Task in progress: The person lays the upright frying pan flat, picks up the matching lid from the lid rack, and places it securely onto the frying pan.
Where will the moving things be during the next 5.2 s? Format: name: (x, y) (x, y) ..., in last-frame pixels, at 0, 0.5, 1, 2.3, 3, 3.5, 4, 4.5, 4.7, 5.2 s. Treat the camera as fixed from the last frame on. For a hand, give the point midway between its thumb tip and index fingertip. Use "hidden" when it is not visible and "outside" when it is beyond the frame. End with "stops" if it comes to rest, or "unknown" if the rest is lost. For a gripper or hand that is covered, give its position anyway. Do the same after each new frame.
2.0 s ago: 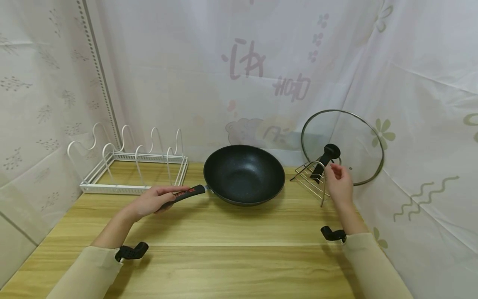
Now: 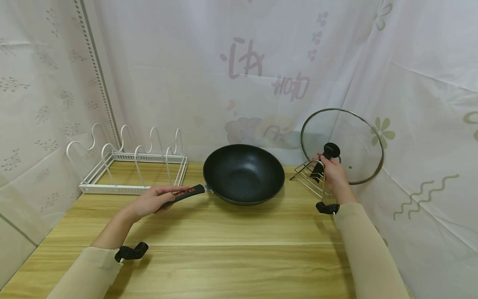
glass lid with black handle: (342, 146) (343, 146) (343, 146) (360, 130) (378, 115) (373, 111) (347, 121) (324, 129) (316, 132) (295, 139)
right hand: (314, 154) (314, 154) (316, 154) (328, 141) (342, 128) (340, 126) (326, 130) (307, 136) (301, 139) (282, 148)

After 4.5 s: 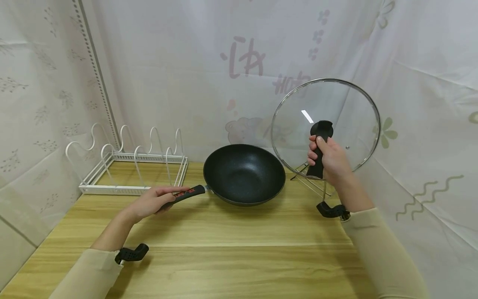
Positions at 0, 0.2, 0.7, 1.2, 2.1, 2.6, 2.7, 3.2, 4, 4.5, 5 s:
glass lid with black handle: (326, 129) (317, 132) (296, 139) (282, 145) (269, 154) (261, 158) (258, 159) (252, 164) (247, 169) (245, 171) (245, 173)
right hand: (309, 136) (302, 138) (283, 148) (271, 153) (261, 153) (254, 151) (252, 151) (245, 153) (237, 157) (234, 159) (234, 160)

